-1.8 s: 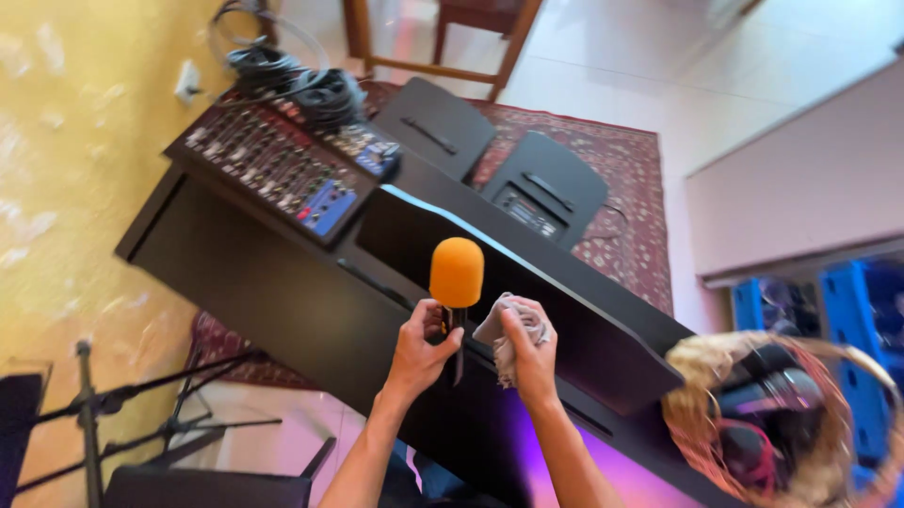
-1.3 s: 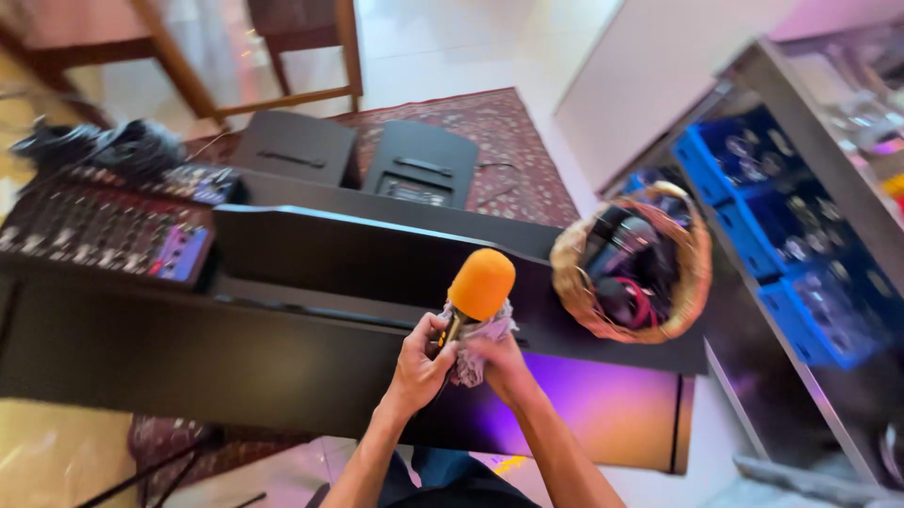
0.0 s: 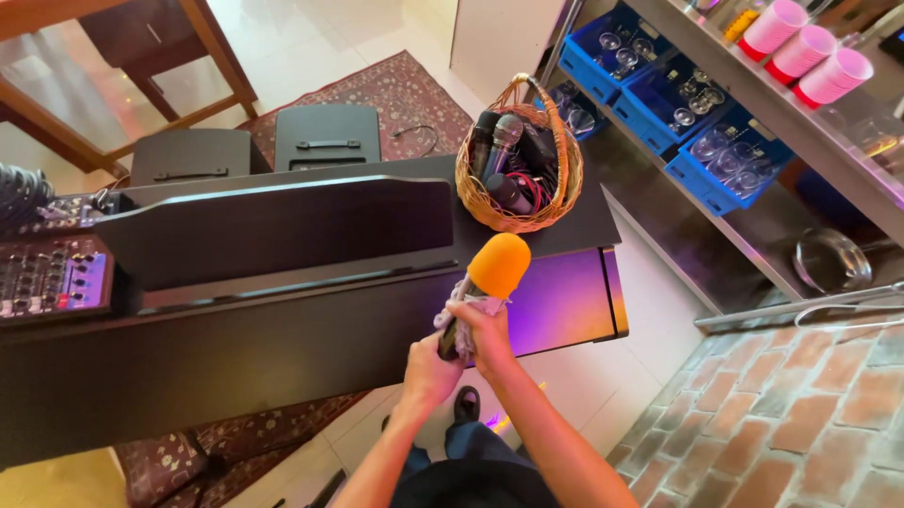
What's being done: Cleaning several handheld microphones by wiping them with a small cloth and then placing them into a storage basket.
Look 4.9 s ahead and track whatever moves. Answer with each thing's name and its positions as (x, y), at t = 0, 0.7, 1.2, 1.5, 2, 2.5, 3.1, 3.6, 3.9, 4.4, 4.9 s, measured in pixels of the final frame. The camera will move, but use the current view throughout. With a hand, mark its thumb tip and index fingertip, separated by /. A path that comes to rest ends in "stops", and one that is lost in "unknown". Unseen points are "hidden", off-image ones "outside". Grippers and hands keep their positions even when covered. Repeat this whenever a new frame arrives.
microphone with orange foam cover: (477, 294) (447, 335) (421, 320) (430, 326) (408, 328) (398, 309) (399, 294) (419, 328) (426, 335) (431, 313) (473, 289)
small grey-pink cloth: (469, 313) (458, 338) (450, 322) (455, 339) (452, 343) (456, 330) (455, 319) (482, 306) (487, 307) (504, 276) (475, 303)
left hand: (463, 350)/(461, 339) (452, 365)/(459, 306) (450, 306)/(424, 289) (459, 329)/(449, 305) (454, 328)/(447, 324) (432, 303)/(424, 299) (423, 296)/(410, 305) (412, 336)/(408, 328) (426, 340)/(416, 333) (429, 336)/(408, 336) (464, 345)/(449, 307)
right hand: (448, 306)/(459, 293) (455, 371)/(430, 336) (435, 332)/(435, 307) (444, 365)/(432, 345) (441, 361)/(424, 333) (440, 342)/(431, 306) (443, 337)/(445, 304) (464, 334)/(470, 284) (458, 326)/(467, 302) (480, 311)/(484, 262) (451, 302)/(455, 282)

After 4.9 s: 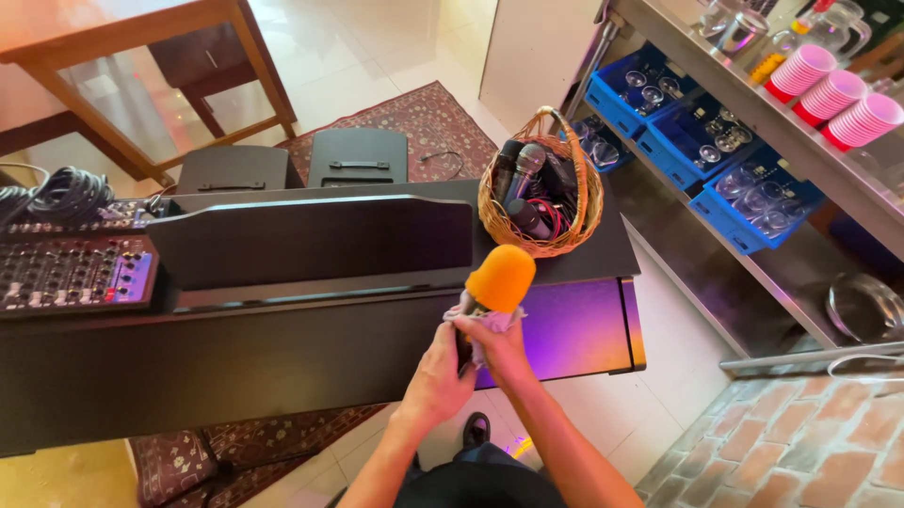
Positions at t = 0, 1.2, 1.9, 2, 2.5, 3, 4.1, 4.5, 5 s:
microphone with orange foam cover: (483, 306) (443, 316) (411, 333) (403, 331) (389, 331) (377, 298) (376, 294) (384, 281) (491, 256)
small grey-pink cloth: (484, 320) (466, 338) (463, 355) (466, 353) (450, 336) (428, 293) (419, 300) (424, 288) (400, 279)
left hand: (472, 361)/(458, 322) (460, 335)/(445, 315) (440, 329)/(432, 326) (428, 323)/(419, 324) (416, 331)/(411, 317) (405, 293)/(392, 290) (390, 293)/(373, 295) (403, 283)/(382, 268) (491, 282)/(481, 241)
right hand: (460, 318)/(466, 299) (448, 366)/(438, 332) (444, 376)/(443, 327) (445, 376)/(448, 327) (451, 337)/(444, 301) (440, 289)/(446, 258) (433, 279)/(426, 273) (431, 277)/(432, 267) (478, 264)/(488, 246)

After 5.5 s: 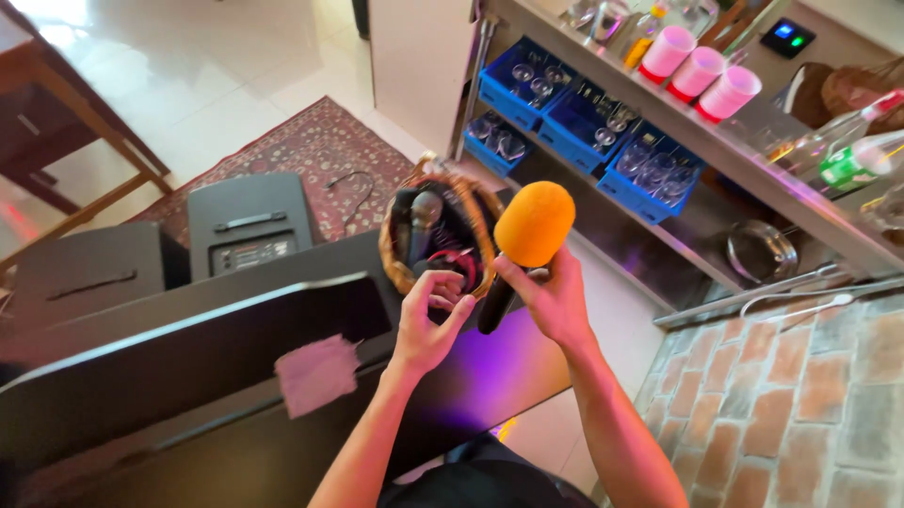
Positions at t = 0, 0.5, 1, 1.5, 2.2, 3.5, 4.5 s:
microphone with orange foam cover: (517, 257) (522, 190) (491, 169) (488, 176) (465, 200) stops
left hand: (472, 299)/(460, 281) (503, 217)/(481, 189) (426, 215)/(437, 211) (482, 201)/(467, 175) (471, 211)/(443, 183) (426, 270)/(402, 246) (295, 463)/(274, 441)
right hand: (500, 259)/(515, 239) (504, 201)/(514, 178) (473, 184)/(482, 160) (476, 190)/(479, 172) (471, 219)/(459, 201) (474, 268)/(475, 226) (356, 435)/(356, 394)

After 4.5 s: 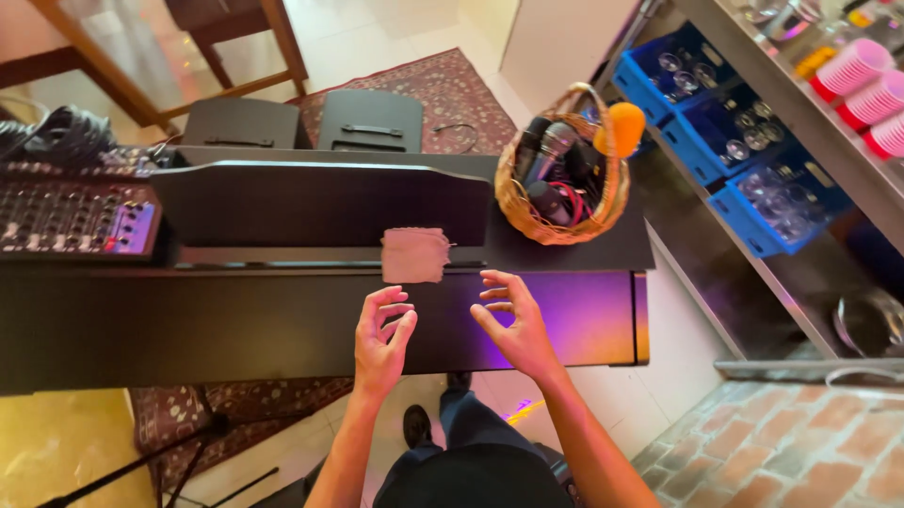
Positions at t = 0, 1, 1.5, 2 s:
small grey-pink cloth: (414, 254) (425, 254) (374, 292) (296, 363)
left hand: (412, 316)/(400, 292) (418, 262)/(399, 248) (354, 287)/(343, 279) (281, 376)/(259, 374)
right hand: (475, 308)/(484, 274) (433, 264)/(442, 243) (383, 280)/(380, 267) (296, 347)/(288, 331)

